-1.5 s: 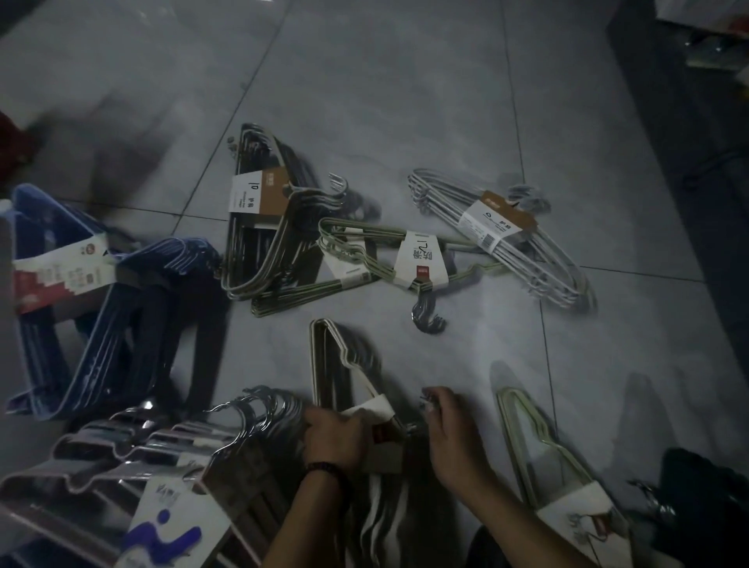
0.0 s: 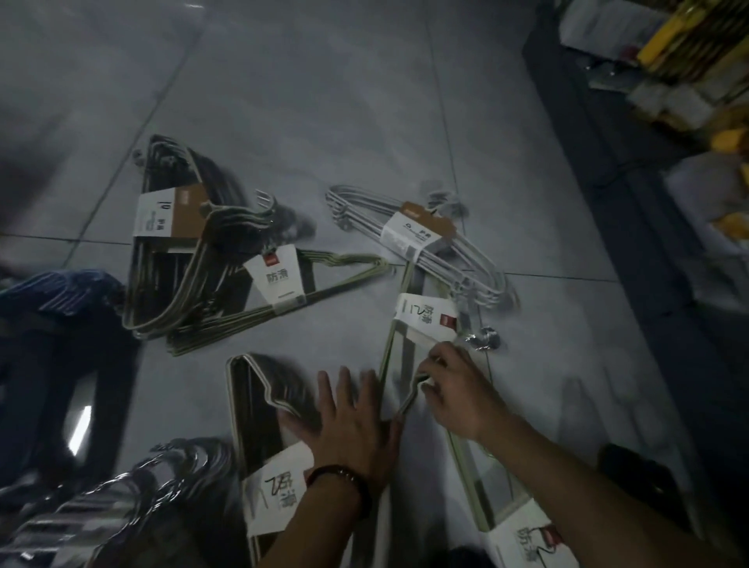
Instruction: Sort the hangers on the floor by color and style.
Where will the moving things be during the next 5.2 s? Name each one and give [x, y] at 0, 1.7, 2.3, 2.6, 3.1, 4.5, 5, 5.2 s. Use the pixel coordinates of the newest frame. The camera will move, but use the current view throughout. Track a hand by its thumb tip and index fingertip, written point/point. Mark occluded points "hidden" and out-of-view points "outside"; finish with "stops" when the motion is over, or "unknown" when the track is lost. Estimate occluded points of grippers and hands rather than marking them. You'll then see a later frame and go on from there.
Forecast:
light green wire hanger bundle: [425, 319] [476, 327] [505, 326] [505, 326] [505, 326] hidden hidden hidden
light green wire hanger bundle with black tie: [532, 539] [532, 539] [522, 530] [518, 415] [437, 305] stops
light green wire hanger bundle: [276, 279] [276, 279] [276, 279] [276, 279] [276, 279] [283, 286] [300, 248] [357, 276]
white hanger bundle with brown label: [417, 234] [569, 276] [562, 273] stops
left hand: [398, 406]/[369, 361] [421, 398]/[408, 373] [446, 433]/[425, 381] [532, 473]/[513, 449] [412, 358]/[421, 346] [266, 329]/[264, 324] [264, 311]/[281, 305] [295, 329]/[314, 315]
right hand: [431, 389]/[422, 377] [556, 355]/[580, 345] [531, 468]/[529, 467] [565, 357]/[562, 363] [481, 361]/[478, 370] [349, 342]/[346, 344] [431, 275]/[404, 284] [541, 256]/[503, 257]

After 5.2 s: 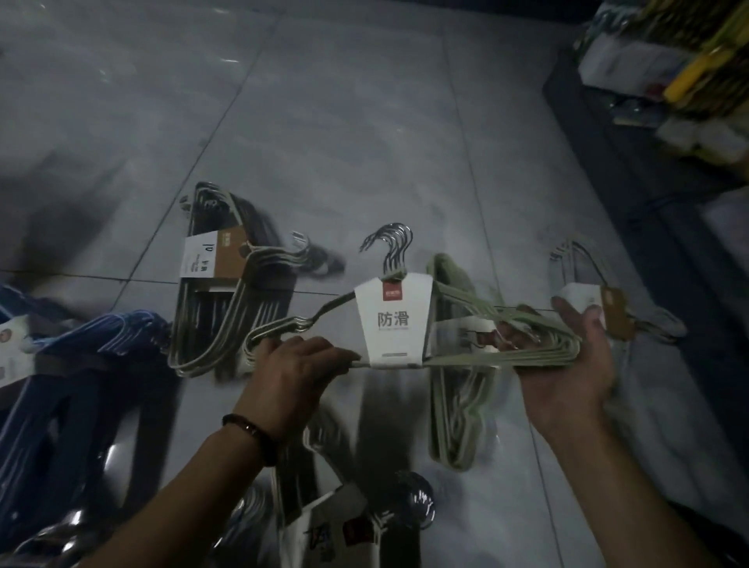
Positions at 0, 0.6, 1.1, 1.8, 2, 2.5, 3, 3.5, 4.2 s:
light green wire hanger bundle: [394, 320] [459, 297] [501, 313] [478, 340] stops
white hanger bundle with brown label: [597, 310] [597, 310] [597, 310] [597, 310] [600, 310] [602, 314] [652, 286] [490, 232] [322, 189]
left hand: [333, 373]/[352, 359] [466, 342]/[433, 349] [473, 389]/[488, 352] [463, 398]/[438, 357] [495, 426]/[497, 387] [541, 416]/[558, 417] [642, 312]/[601, 328] [528, 269]/[510, 292] [244, 277]/[286, 260]
right hand: [585, 304]/[542, 302] [558, 377]/[539, 387] [500, 417]/[503, 402] [565, 404]/[579, 399] [566, 415]/[596, 387] [570, 402]/[586, 400] [613, 395]/[651, 423] [527, 372]/[521, 358] [343, 260]/[335, 280]

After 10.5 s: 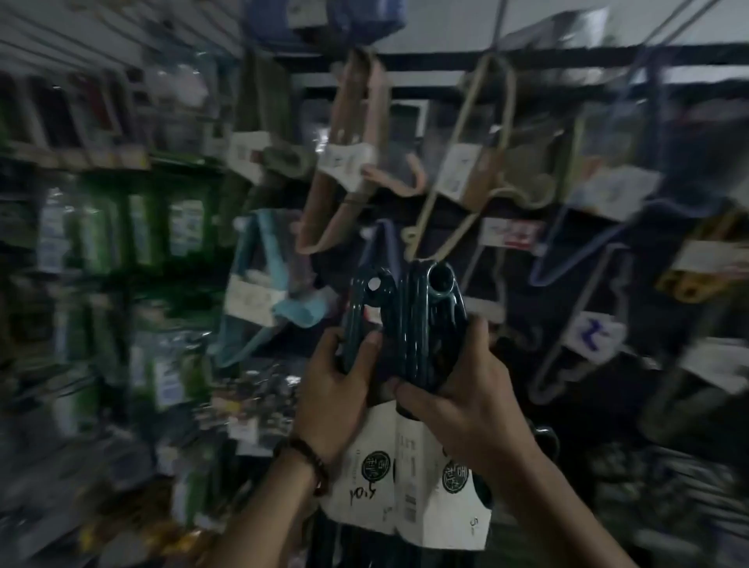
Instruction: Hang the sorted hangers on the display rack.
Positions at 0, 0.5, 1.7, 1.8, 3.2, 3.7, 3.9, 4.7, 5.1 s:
dark teal plastic hanger bundle: [442, 480] outside outside outside outside hidden hidden hidden hidden
dark teal plastic hanger bundle: [365, 468] [714, 425] [729, 243] [723, 243] outside outside outside outside outside
left hand: [375, 334]/[375, 331] [731, 288]/[703, 286] outside outside outside outside outside outside outside
right hand: [398, 385]/[442, 340] outside outside outside outside outside outside outside outside

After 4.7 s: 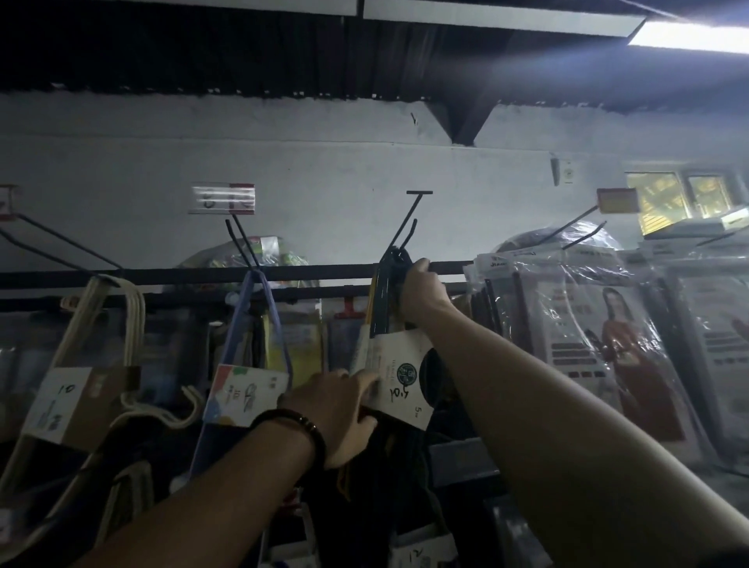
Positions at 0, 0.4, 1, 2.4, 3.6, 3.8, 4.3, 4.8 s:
left hand: [377, 414]/[378, 368] [374, 436]/[370, 418] unknown
right hand: [410, 288]/[421, 275] [386, 312]/[406, 302] unknown

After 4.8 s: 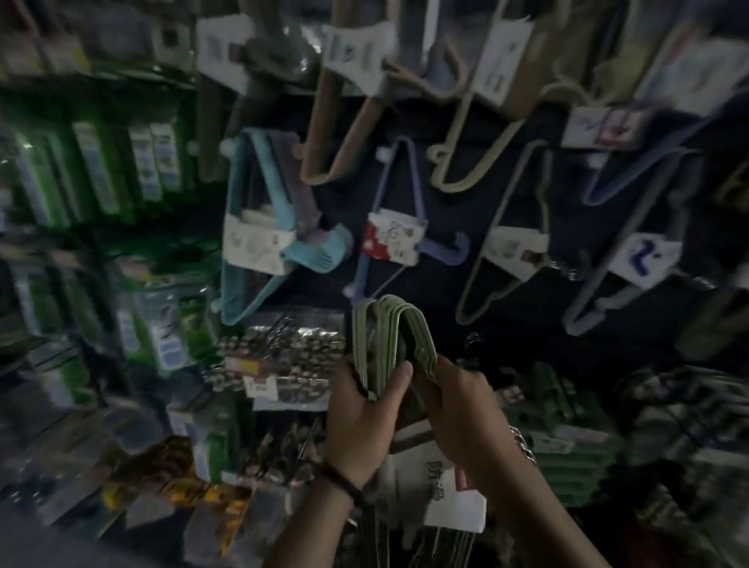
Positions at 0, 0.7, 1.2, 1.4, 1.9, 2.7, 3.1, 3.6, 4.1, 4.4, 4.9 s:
light green wire hanger bundle with black tie: hidden [655, 454] outside outside outside outside outside outside outside outside outside
light green wire hanger bundle: [442, 486] outside outside outside outside outside outside outside outside outside outside
left hand: [405, 365]/[387, 354] [701, 319]/[695, 342] outside outside outside outside outside outside outside outside outside
right hand: [417, 375]/[424, 388] outside outside outside outside outside outside outside outside outside outside

